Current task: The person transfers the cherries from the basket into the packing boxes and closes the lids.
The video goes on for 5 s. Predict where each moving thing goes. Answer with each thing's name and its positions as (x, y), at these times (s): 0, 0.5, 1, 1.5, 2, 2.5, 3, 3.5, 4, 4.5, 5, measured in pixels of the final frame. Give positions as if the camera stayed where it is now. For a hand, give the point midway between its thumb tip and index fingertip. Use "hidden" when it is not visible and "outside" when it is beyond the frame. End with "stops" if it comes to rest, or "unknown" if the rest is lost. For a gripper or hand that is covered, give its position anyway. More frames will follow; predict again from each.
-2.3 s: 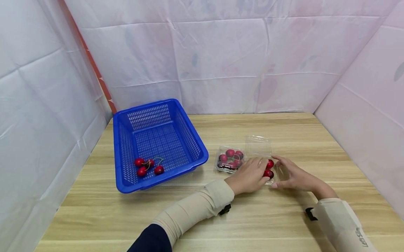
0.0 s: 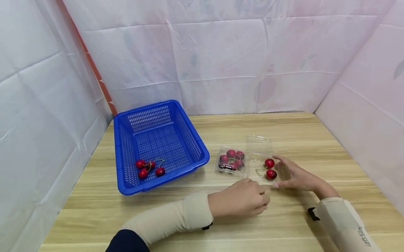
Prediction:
pair of red cherries: (155, 168) (155, 168) (155, 168) (155, 168) (155, 168) (155, 168) (155, 168) (155, 168) (163, 169) stops
left hand: (273, 209) (249, 215) (214, 183) (187, 158) (176, 151) (171, 160) (164, 171) (163, 175) (168, 172) (167, 167) (170, 160)

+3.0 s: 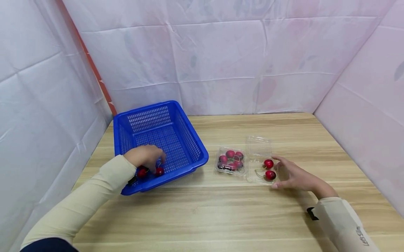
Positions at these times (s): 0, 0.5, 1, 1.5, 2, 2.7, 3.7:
pair of red cherries: (157, 169) (157, 169) (162, 169) (161, 172) (162, 170) (169, 161) (169, 153)
left hand: (163, 171) (162, 176) (167, 173) (167, 168) (169, 161) (170, 157) (168, 150)

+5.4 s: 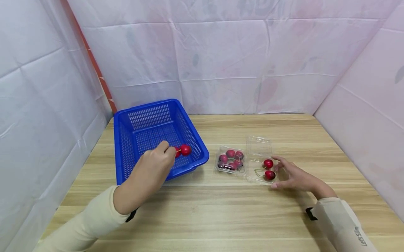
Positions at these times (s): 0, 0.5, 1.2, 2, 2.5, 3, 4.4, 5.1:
pair of red cherries: (181, 151) (196, 155) (209, 156) (233, 174) (244, 175) (250, 173) (258, 171) (262, 172)
left hand: (179, 158) (193, 161) (204, 160) (230, 173) (244, 173) (253, 170) (255, 167) (256, 168)

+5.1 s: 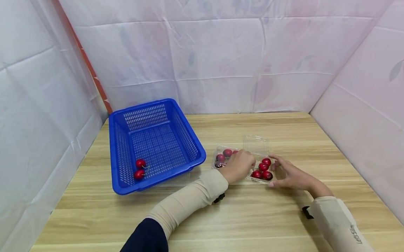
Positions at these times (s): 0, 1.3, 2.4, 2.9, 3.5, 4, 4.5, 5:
left hand: (254, 167) (261, 175) (240, 203) (222, 206) (199, 223) (179, 194) (168, 158) (169, 145)

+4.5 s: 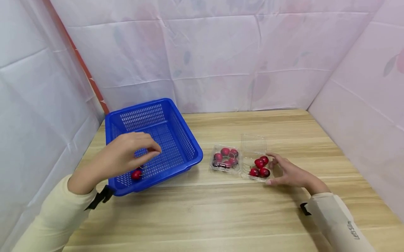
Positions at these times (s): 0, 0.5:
left hand: (164, 158) (165, 145)

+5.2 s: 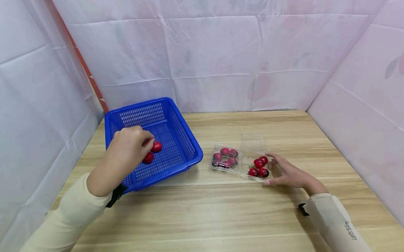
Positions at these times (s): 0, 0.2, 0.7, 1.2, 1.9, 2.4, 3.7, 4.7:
pair of red cherries: (152, 152) (155, 152) (163, 154) (178, 158) (201, 162) (218, 166) (249, 164) (251, 166)
left hand: (158, 142) (161, 142) (169, 146) (183, 152) (209, 157) (228, 160) (262, 156) (263, 156)

